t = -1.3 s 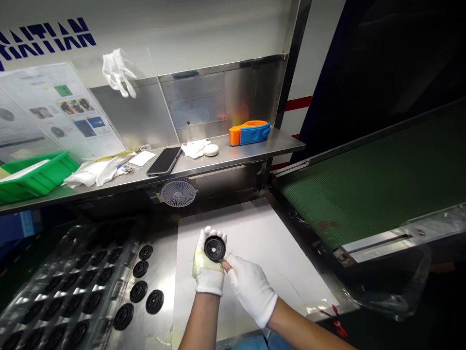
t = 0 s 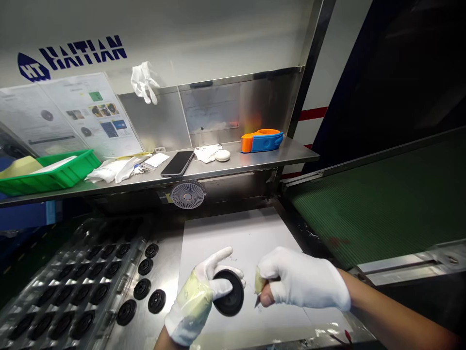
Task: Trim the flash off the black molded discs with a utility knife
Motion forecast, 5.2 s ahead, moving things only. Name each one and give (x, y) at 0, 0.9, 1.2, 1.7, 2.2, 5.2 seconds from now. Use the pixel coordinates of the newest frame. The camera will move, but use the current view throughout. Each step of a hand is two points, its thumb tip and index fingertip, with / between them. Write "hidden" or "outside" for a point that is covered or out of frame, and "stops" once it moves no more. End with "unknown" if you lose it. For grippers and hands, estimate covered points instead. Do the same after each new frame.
utility knife: (258, 298) (310, 289) (316, 277) (309, 275) (306, 278) hidden
black molded disc: (228, 293) (227, 273) (236, 276) (239, 281) (231, 291) hidden
left hand: (231, 284)/(230, 249) (214, 258)/(230, 253) (223, 257)/(246, 258) (227, 273)/(243, 262) (220, 265)/(246, 271) (359, 266)/(358, 263)
right hand: (261, 295)/(258, 298) (289, 276)/(281, 264) (284, 267)/(273, 265) (276, 274)/(271, 279) (274, 278)/(267, 283) unknown

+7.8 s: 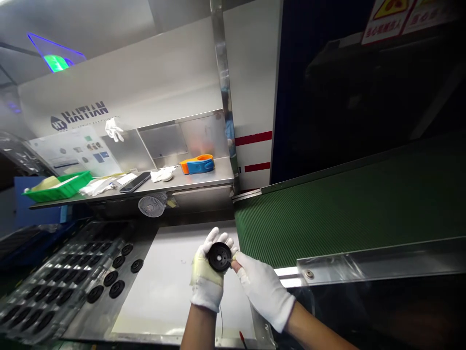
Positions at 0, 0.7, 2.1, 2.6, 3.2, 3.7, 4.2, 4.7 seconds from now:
utility knife: (233, 261) (183, 256) (179, 259) (180, 261) (184, 264) (183, 265) (188, 258) (193, 256)
black molded disc: (219, 257) (178, 249) (178, 249) (180, 250) (182, 255) stops
left hand: (214, 240)/(215, 230) (171, 235)/(178, 226) (170, 233)/(170, 230) (172, 234)/(173, 231) (172, 239)/(177, 231) (173, 240)/(179, 232) (171, 239)/(178, 232) (173, 235)/(176, 232)
right hand: (233, 259)/(234, 270) (181, 256)/(182, 264) (180, 260)/(180, 269) (182, 263)/(181, 271) (184, 265)/(183, 273) (183, 266)/(183, 275) (188, 259)/(189, 273) (192, 255)/(190, 269)

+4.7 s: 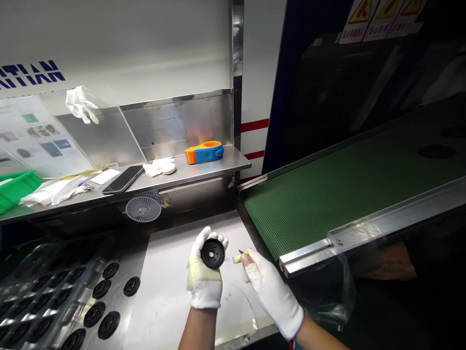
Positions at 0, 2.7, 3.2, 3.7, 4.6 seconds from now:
utility knife: (242, 254) (363, 148) (255, 235) (231, 253) (222, 268)
black molded disc: (213, 254) hidden (152, 304) stops
black molded disc: (435, 151) (357, 162) (242, 252) (213, 260) (210, 256)
right hand: (244, 253)/(242, 271) (366, 155)/(361, 161) (256, 241)/(260, 251) (231, 253)/(234, 264) (226, 265)/(226, 276)

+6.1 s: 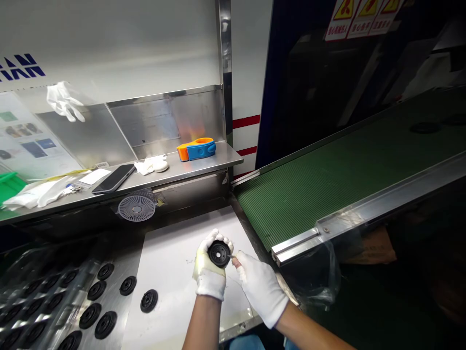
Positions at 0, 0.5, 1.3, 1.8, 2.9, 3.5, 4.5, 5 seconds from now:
utility knife: (232, 257) (234, 257) (231, 260) (233, 263) (254, 255) (280, 261) (267, 273) (273, 263)
black molded disc: (219, 254) (220, 253) (221, 249) (224, 251) (224, 244) (245, 254) (249, 258) (251, 261)
left hand: (214, 237)/(213, 232) (216, 238)/(216, 231) (217, 234)/(217, 228) (220, 236)/(219, 228) (216, 230)/(215, 224) (239, 234)/(237, 231) unknown
right hand: (236, 259)/(236, 270) (237, 259)/(236, 269) (234, 262)/(233, 271) (236, 264)/(235, 276) (243, 254)/(255, 272) (285, 266)/(270, 251) (281, 277)/(267, 274) (255, 261)/(256, 264)

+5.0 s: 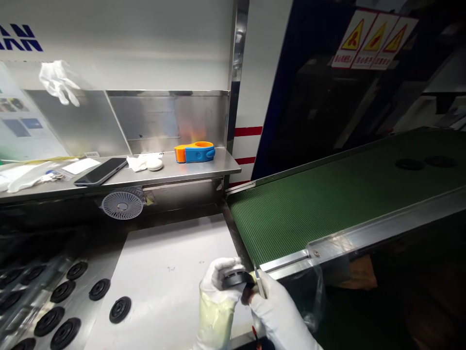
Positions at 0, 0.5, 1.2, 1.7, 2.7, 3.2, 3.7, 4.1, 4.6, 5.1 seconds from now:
utility knife: (260, 286) (246, 284) (242, 290) (251, 277) (283, 294) (274, 325) (230, 290) (244, 288) (251, 314) (279, 297)
black molded disc: (237, 282) (231, 286) (229, 285) (233, 305) (214, 281) (206, 293) (210, 307) (212, 294) (212, 286) (212, 296)
left hand: (245, 284)/(232, 264) (236, 281)/(232, 271) (235, 284)/(232, 274) (240, 290)/(244, 286) (206, 260)/(220, 255) (212, 281)/(214, 272) (216, 292)/(223, 292) (209, 280)/(216, 268) (204, 258)/(209, 260) (205, 278)/(216, 267)
right hand: (241, 281)/(241, 284) (260, 285)/(247, 271) (255, 289)/(244, 285) (258, 276)/(250, 275) (272, 258)/(260, 250) (256, 286)/(240, 269) (232, 294)/(221, 294) (251, 298)/(231, 281) (236, 313)/(229, 281) (240, 288)/(232, 280)

